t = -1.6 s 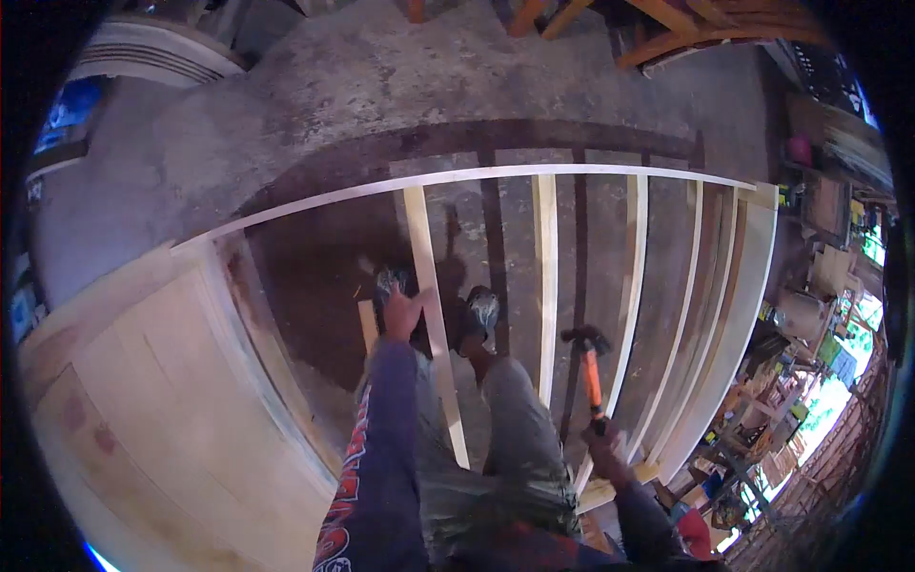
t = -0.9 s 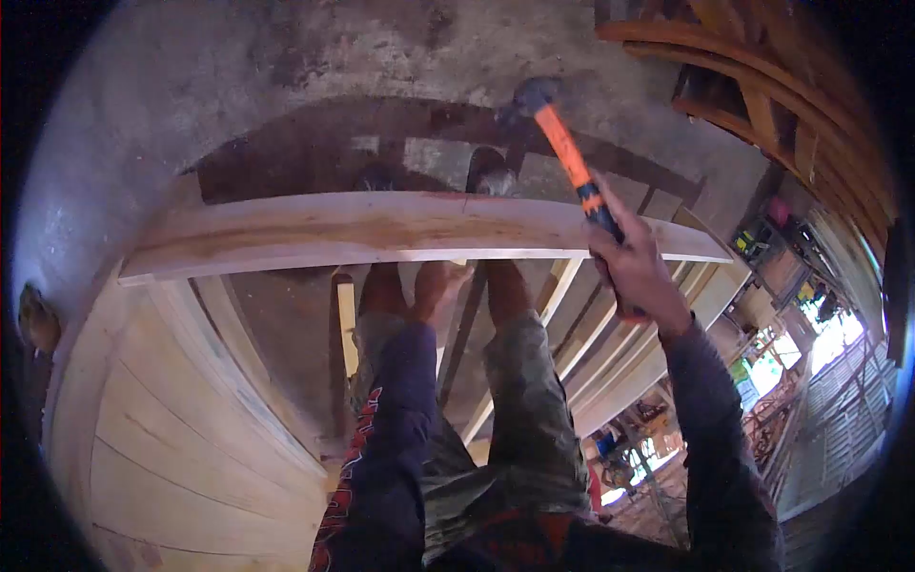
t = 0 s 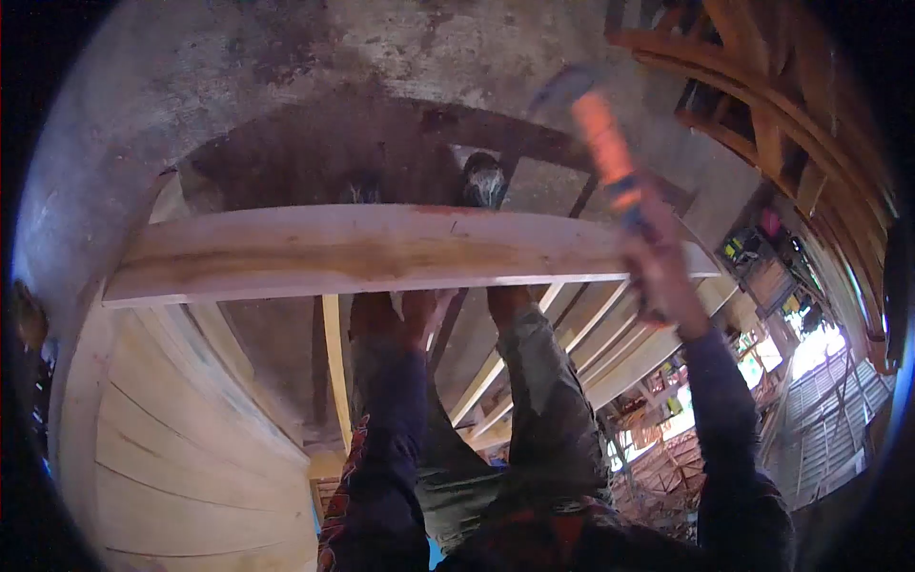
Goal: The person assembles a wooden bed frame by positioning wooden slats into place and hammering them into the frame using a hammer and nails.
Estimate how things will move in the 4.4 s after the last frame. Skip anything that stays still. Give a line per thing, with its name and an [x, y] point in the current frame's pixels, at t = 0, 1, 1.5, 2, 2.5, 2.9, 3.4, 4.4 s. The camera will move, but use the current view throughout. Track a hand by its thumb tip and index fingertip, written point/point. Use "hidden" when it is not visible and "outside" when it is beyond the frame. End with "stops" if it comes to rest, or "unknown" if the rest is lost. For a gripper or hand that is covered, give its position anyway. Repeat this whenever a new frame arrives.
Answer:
claw hammer with orange and black handle: [615, 169] [660, 143] [611, 143] [684, 369] [584, 518] [588, 526] [595, 549] [570, 252]
pale wooden slat: [433, 329] [439, 333] [440, 330] [423, 367] [427, 380] stops
small steel nail: hidden hidden hidden hidden hidden hidden outside [496, 213]
left hand: [454, 285]/[444, 265] [450, 292]/[437, 275] [451, 301]/[438, 279] [452, 361]/[425, 343] [556, 519]/[554, 515] [570, 535]/[553, 535] [557, 546]/[556, 541] [482, 208]/[479, 210]
right hand: [622, 237]/[624, 202] [620, 222]/[627, 169] [589, 210]/[616, 138] [634, 419]/[640, 405] [554, 543]/[556, 534] [558, 541]/[562, 532] [564, 557]/[574, 548] [559, 308]/[567, 310]

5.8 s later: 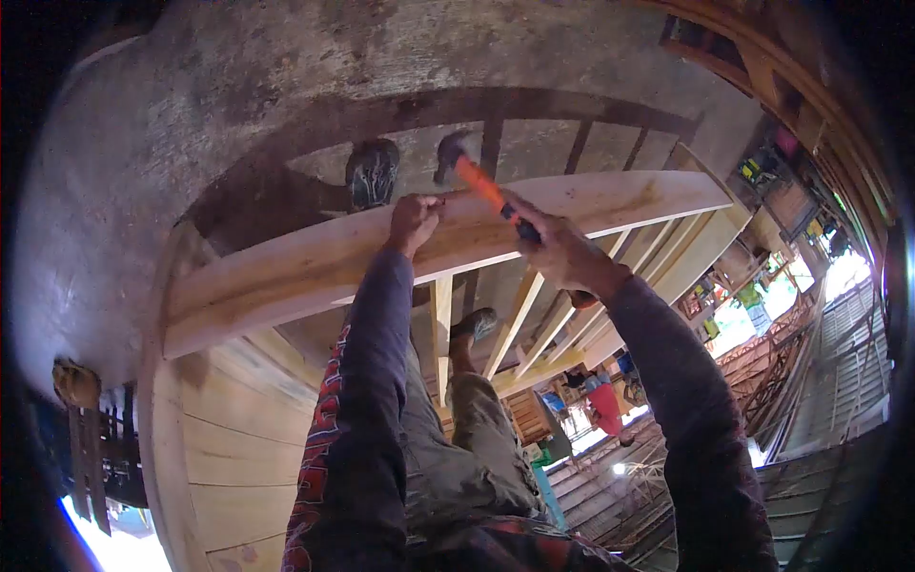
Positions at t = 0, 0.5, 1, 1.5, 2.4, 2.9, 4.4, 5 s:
claw hammer with orange and black handle: [495, 197] [571, 93] [603, 52] [660, 36] [542, 104] [525, 164] [488, 159] [476, 199]
left hand: [438, 210]/[440, 206] [396, 197]/[396, 203] [317, 268]/[302, 255] [311, 267]/[302, 256] [309, 276]/[293, 258] [288, 259]/[280, 246] [435, 205]/[434, 204] [431, 210]/[432, 208]
right hand: [527, 244]/[508, 193] [566, 172]/[579, 105] [574, 142]/[592, 77] [602, 132]/[608, 75] [520, 218]/[531, 162] [515, 243]/[537, 180] [509, 215]/[510, 152] [510, 241]/[488, 188]

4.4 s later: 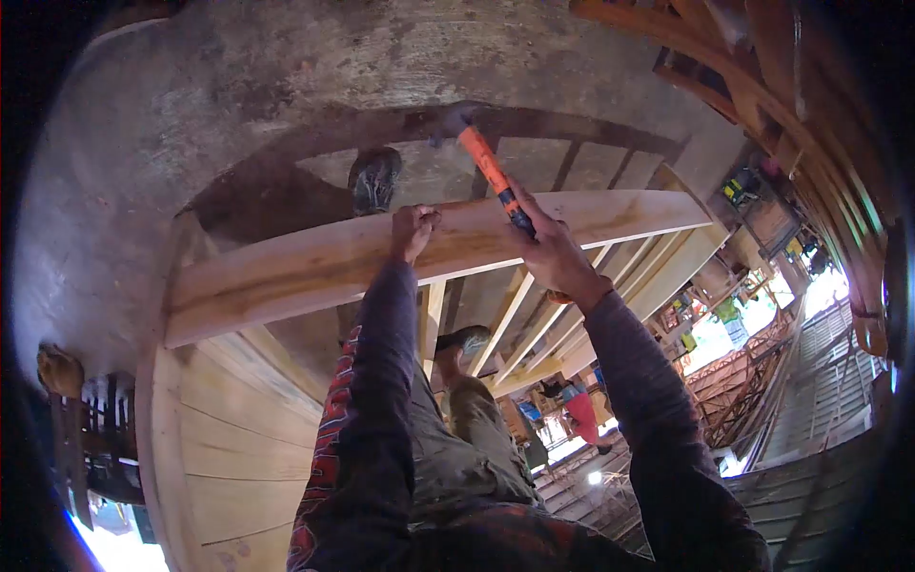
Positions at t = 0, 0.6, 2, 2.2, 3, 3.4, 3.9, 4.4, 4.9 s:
claw hammer with orange and black handle: [497, 180] [484, 213] [506, 152] [569, 110] [492, 184] [482, 247] [481, 244] [480, 251] [545, 276]
small steel nail: [436, 214] [432, 216] [427, 254] [427, 254] hidden hidden hidden hidden hidden
left hand: [438, 215]/[437, 214] [435, 219]/[435, 217] [333, 275]/[318, 251] [330, 277]/[314, 251] [333, 279]/[317, 253] [327, 269]/[312, 246] [324, 270]/[311, 249] [325, 270]/[314, 250] [324, 277]/[313, 257]
right hand: [513, 229]/[516, 176] [510, 251]/[494, 205] [537, 222]/[538, 155] [531, 225]/[552, 156] [517, 262]/[518, 204] [504, 266]/[494, 222] [503, 281]/[486, 249] [500, 275]/[482, 229] [551, 334]/[559, 288]

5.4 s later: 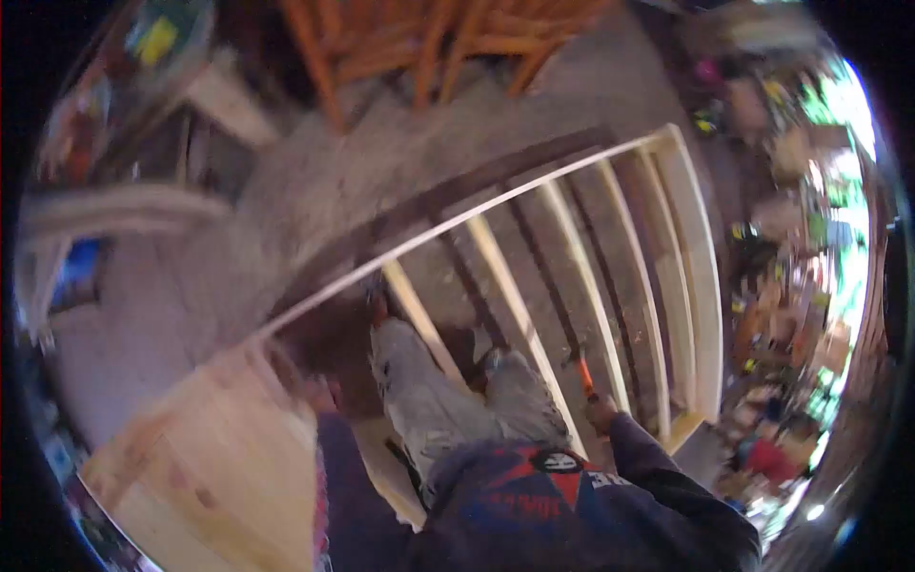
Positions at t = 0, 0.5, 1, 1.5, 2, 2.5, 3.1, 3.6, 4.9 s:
claw hammer with orange and black handle: [588, 380] [555, 505] [459, 504] [505, 515] [497, 528] [528, 535] [548, 549] [512, 517] [535, 522]
left hand: [326, 364]/[322, 360] [485, 296]/[471, 302] [575, 320]/[561, 316] [651, 432]/[648, 429] [606, 440]/[603, 438] [622, 455]/[622, 452] [585, 524]/[585, 519] [572, 508]/[574, 507] [564, 517]/[565, 512]
right hand: [589, 407]/[590, 404] [530, 513]/[529, 514] [462, 501]/[455, 502] [503, 510]/[497, 509] [495, 530]/[491, 528] [528, 537]/[525, 535] [551, 549]/[548, 548] [499, 523]/[504, 526] [538, 519]/[535, 518]

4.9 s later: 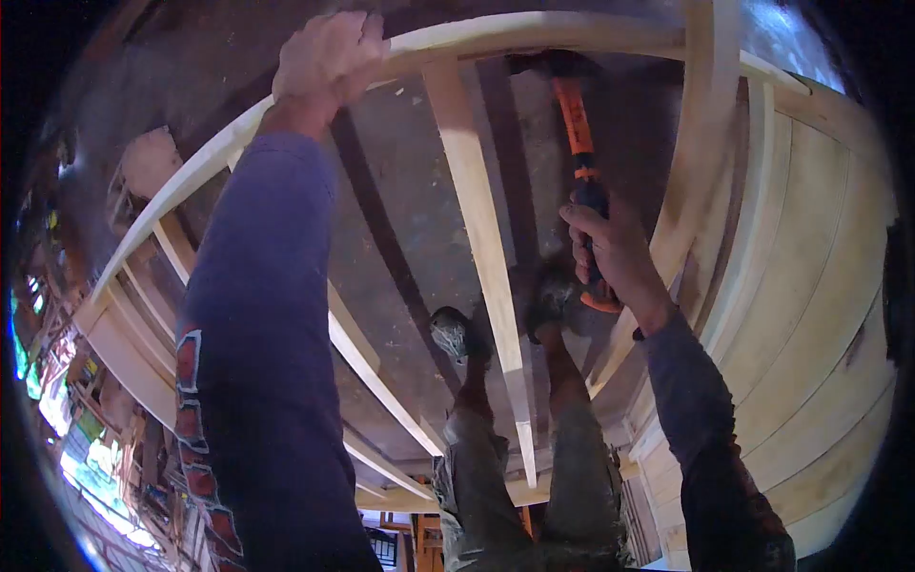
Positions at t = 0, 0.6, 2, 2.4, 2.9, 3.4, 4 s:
claw hammer with orange and black handle: [580, 147] [545, 164] [574, 238] [581, 275] [594, 163] [602, 173] [595, 154]
pale wooden slat: [500, 315] [500, 315] [500, 315] [500, 315] [498, 287] stops
bunch of steel nails: hidden hidden [377, 19] [370, 221] hidden hidden hidden
left hand: [381, 26]/[365, 36] [372, 32]/[351, 46] [374, 22]/[361, 37] [367, 189]/[379, 169] [476, 263]/[489, 261] [480, 269]/[485, 266] [488, 272]/[486, 277]
right hand: [562, 212]/[572, 212] [540, 234]/[552, 232] [572, 305]/[579, 313] [581, 335]/[580, 333] [573, 222]/[580, 225] [577, 235]/[583, 236] [552, 230]/[561, 222]

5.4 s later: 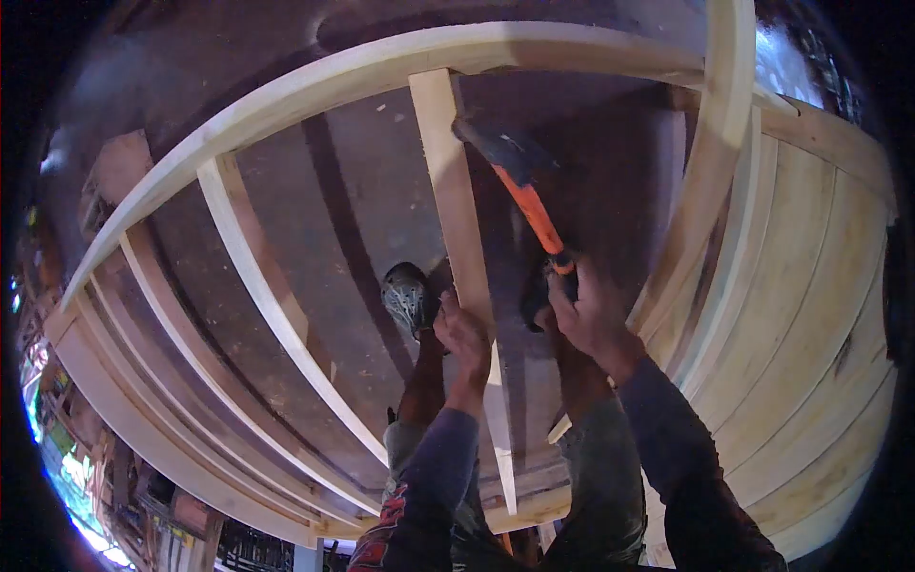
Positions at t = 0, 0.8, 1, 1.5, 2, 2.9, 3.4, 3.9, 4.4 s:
claw hammer with orange and black handle: [540, 222] [521, 189] [554, 260] [596, 388] hidden outside outside outside outside
bunch of steel nails: hidden hidden hidden hidden [249, 29] [274, 38] [260, 21] [264, 25] [258, 28]
left hand: [447, 293]/[466, 291] [445, 290]/[466, 295] [444, 292]/[465, 297] [410, 306]/[429, 294] [251, 11]/[253, 50] [283, 32]/[270, 52] [260, 11]/[257, 35] [263, 21]/[258, 38] [259, 23]/[253, 41]
right hand: [553, 275]/[559, 257] [538, 253]/[549, 234] [551, 310]/[562, 295] [589, 449]/[598, 432] unknown

